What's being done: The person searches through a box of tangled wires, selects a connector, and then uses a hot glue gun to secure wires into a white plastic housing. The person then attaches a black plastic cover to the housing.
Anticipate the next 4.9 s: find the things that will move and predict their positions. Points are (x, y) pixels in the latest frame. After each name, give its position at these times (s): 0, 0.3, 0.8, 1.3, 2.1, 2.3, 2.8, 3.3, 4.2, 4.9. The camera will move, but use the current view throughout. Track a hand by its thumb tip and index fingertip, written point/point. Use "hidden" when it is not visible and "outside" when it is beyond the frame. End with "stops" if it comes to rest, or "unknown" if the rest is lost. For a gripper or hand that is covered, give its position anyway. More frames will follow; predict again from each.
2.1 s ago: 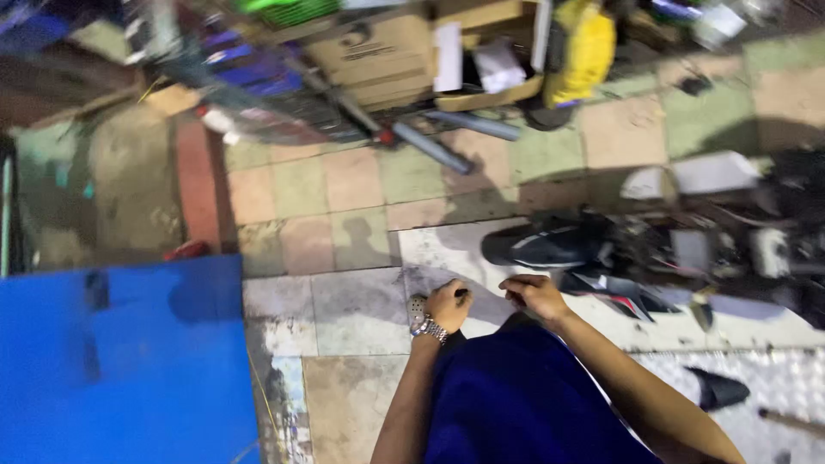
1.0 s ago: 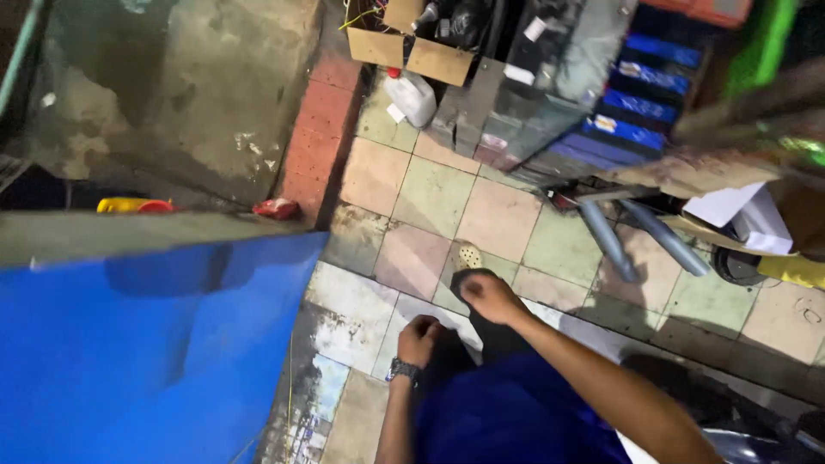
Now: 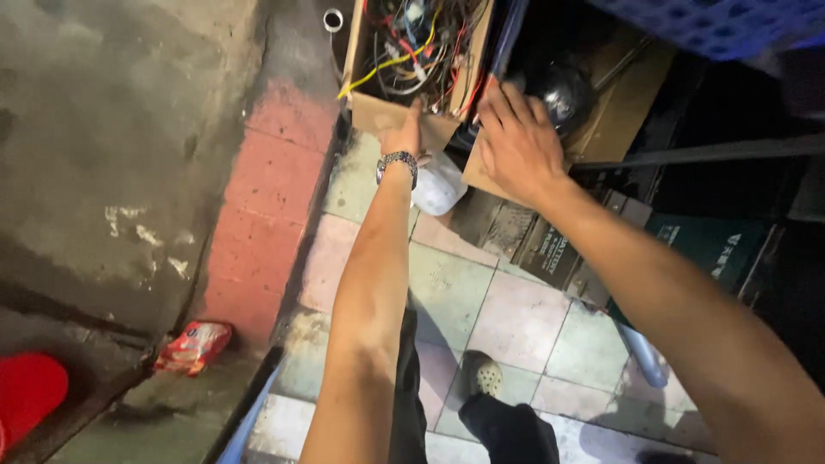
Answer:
open cardboard box: (415, 62) (419, 39) (413, 47) (408, 79) (406, 89) (405, 89) (406, 87) (405, 87) (399, 83) (416, 141)
tangle of colored wires: (412, 45) (418, 28) (413, 42) (406, 66) (406, 79) (406, 79) (406, 77) (405, 77) (398, 71) (406, 121)
left hand: (422, 97)/(394, 135) (436, 102)/(418, 115) (418, 118)/(402, 121) (403, 149)/(389, 142) (403, 155)/(388, 156) (401, 156)/(387, 156) (401, 156)/(387, 156) (399, 156)/(385, 154) (407, 151)/(393, 147) (394, 269)/(376, 253)
right hand: (481, 141)/(482, 99) (504, 155)/(508, 115) (504, 169)/(507, 123) (500, 169)/(505, 121) (497, 175)/(503, 122) (496, 176)/(503, 120) (497, 178)/(503, 123) (496, 177)/(503, 120) (498, 175)/(501, 118) (496, 199)/(512, 143)

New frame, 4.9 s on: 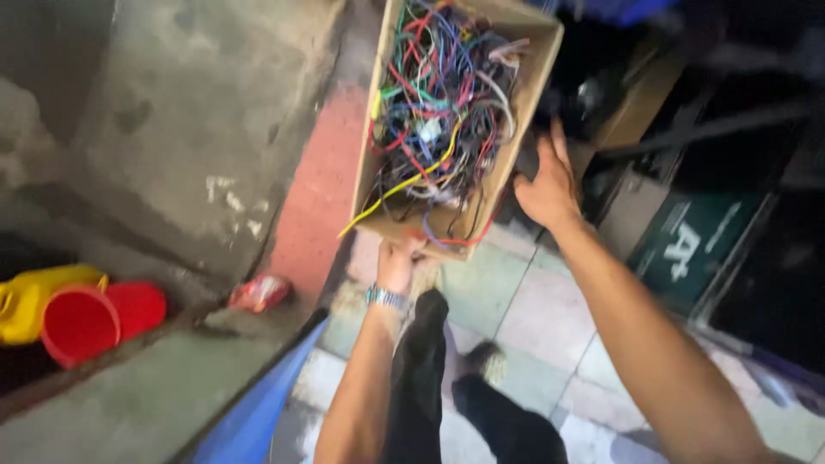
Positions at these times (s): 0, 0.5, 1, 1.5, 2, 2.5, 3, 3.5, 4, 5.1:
open cardboard box: (451, 126) (443, 339) (453, 364) stops
tangle of colored wires: (445, 110) (439, 327) (452, 351) (451, 344) (451, 344) (451, 344) (451, 344) (453, 341) (456, 343) (458, 361)
white connector with red and black leads: hidden hidden (451, 388) (474, 406) (448, 424) (398, 429) (429, 424) (447, 409) (451, 374) (464, 376)
short red wire: hidden hidden hidden (469, 425) (476, 438) (483, 452) (471, 400) (506, 375) stops
left hand: (425, 239)/(412, 226) (409, 413)/(404, 412) (432, 424)/(418, 407) (419, 429)/(417, 417) (449, 433)/(434, 431) (396, 438)/(381, 431) (432, 427)/(414, 426) (436, 404)/(440, 365) (425, 360)/(425, 347) (420, 389)/(419, 386)
right hand: (515, 174)/(533, 126) (469, 402)/(473, 388) (446, 393)/(448, 389) (472, 407)/(476, 393) (457, 426)/(450, 418) (477, 456)/(466, 453) (429, 428)/(434, 419) (453, 402)/(447, 397) (460, 381)/(459, 378) (467, 382)/(474, 380)

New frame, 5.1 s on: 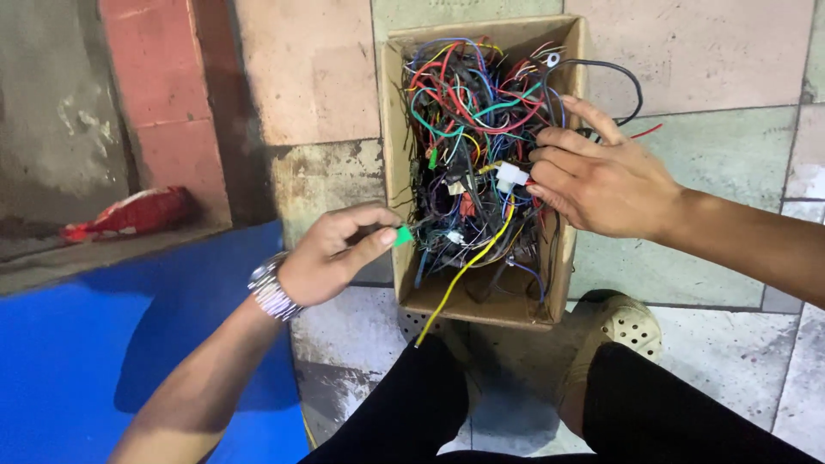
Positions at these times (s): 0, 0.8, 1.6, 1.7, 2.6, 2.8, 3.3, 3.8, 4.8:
open cardboard box: (483, 174) (483, 174) (483, 174) (483, 174) (515, 227) (515, 239) (564, 257) (571, 289) (571, 293)
tangle of colored wires: (480, 148) (472, 143) (487, 152) (489, 150) (476, 273) (477, 276) (523, 296) (522, 312) (514, 327)
white connector with red and black leads: (512, 178) (497, 177) (474, 258) (471, 264) (491, 349) (486, 376) (498, 406) (494, 439) (510, 443)
left hand: (392, 236)/(401, 236) (469, 332)/(472, 306) (483, 131)/(461, 36) (503, 150)/(501, 67) (473, 421)/(476, 413) (468, 429)/(478, 415) (530, 309)/(518, 248) (495, 368)/(511, 345) (441, 402)/(439, 389)
right hand: (526, 187)/(545, 176) (507, 183)/(514, 176) (523, 269)/(493, 258) (529, 275)/(487, 262) (514, 357)/(501, 345) (511, 380)/(526, 373) (534, 415)/(539, 401) (523, 442)/(516, 432) (543, 450)/(536, 444)

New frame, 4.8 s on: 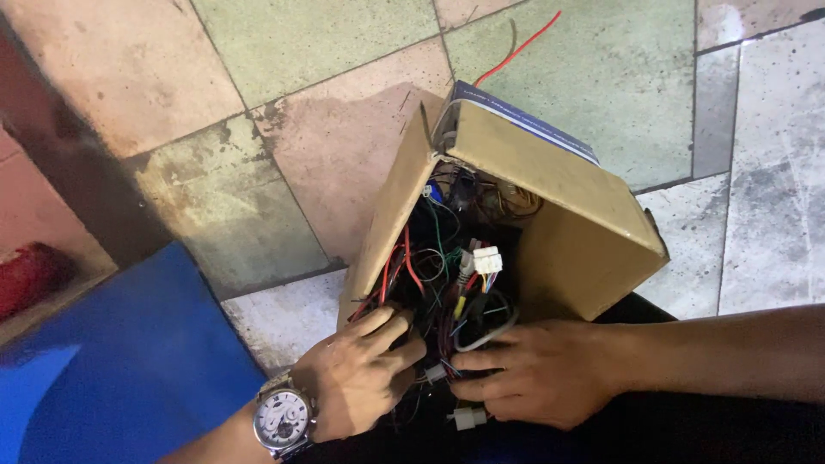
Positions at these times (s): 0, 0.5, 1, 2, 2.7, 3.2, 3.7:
white connector with red and black leads: (469, 416) (477, 408) (496, 383) (493, 368) (493, 356) (493, 350) (492, 373)
left hand: (396, 392)/(394, 376) (397, 393)/(375, 391) (406, 394)/(378, 392) (402, 376)/(377, 388) (404, 370)/(386, 372) (399, 365)/(383, 370) (397, 380)/(373, 390)
right hand: (501, 414)/(497, 406) (513, 412)/(510, 402) (518, 394)/(534, 379) (514, 381)/(532, 368) (514, 370)/(535, 357) (512, 365)/(540, 354) (515, 384)/(520, 363)

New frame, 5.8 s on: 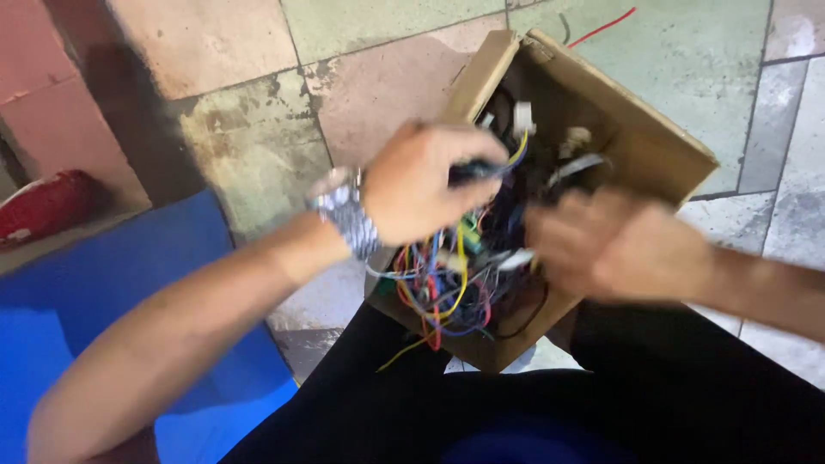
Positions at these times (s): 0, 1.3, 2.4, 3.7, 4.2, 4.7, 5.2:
open cardboard box: (541, 193) (569, 202) (569, 202) (586, 80) (590, 73) (584, 79) (594, 78)
tangle of colored wires: (470, 238) (552, 191) outside (545, 15) (530, 8) (538, 18) (550, 18)
white connector with red and black leads: (516, 262) (579, 107) (663, 212) (622, 277) (625, 270) (620, 269) (628, 271)
left hand: (503, 178)/(510, 165) (496, 266)/(535, 253) outside (499, 13)/outside outside outside (483, 111)/outside
right hand: (550, 261)/(543, 239) (589, 162)/(633, 153) (680, 188)/(685, 171) (656, 251)/(626, 211) (655, 241)/(626, 204) (658, 244)/(621, 205) (643, 246)/(619, 207)

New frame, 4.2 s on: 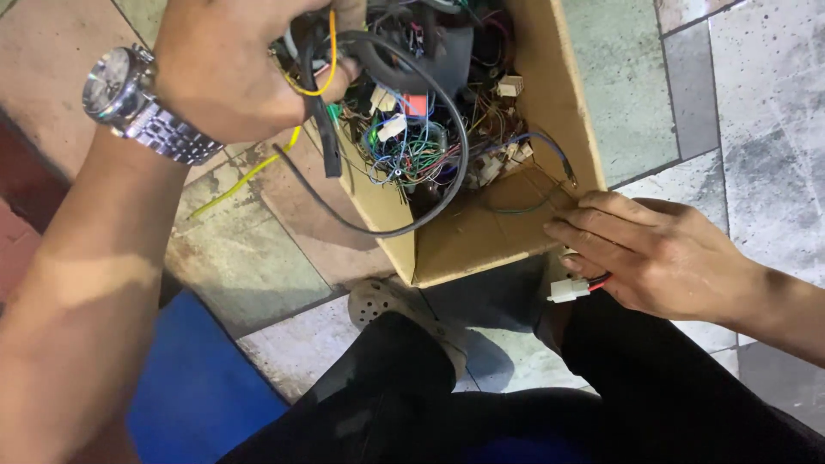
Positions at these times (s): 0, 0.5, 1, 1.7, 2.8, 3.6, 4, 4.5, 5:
open cardboard box: (467, 129) (464, 134) (466, 138) (457, 138) (455, 153) (440, 161) stops
tangle of colored wires: (393, 84) (402, 91) (403, 102) (398, 91) (404, 105) (392, 123) (380, 118) (384, 109) (379, 118)
white connector with red and black leads: (570, 290) (568, 288) (573, 291) (575, 286) (567, 288) (472, 198) (467, 98) (634, 84) (491, 116)
small connector with multicolored leads: hidden hidden hidden hidden hidden hidden (477, 182) (558, 154) (380, 118)
left hand: (339, 62)/(327, 37) (352, 75)/(342, 54) (374, 196)/(433, 78) (444, 196)/(438, 203) (322, 122)/(337, 105) (342, 121)/(343, 105) (337, 127)/(333, 105) (349, 147)/(342, 136) (272, 235)/(262, 161)
right hand: (592, 253)/(552, 226) (599, 253)/(550, 226) (582, 260)/(547, 230) (579, 256)/(543, 224) (584, 251)/(536, 225) (501, 186)/(473, 168) (483, 134)/(448, 155) (531, 66)/(512, 103) (369, 25)/(320, 53)

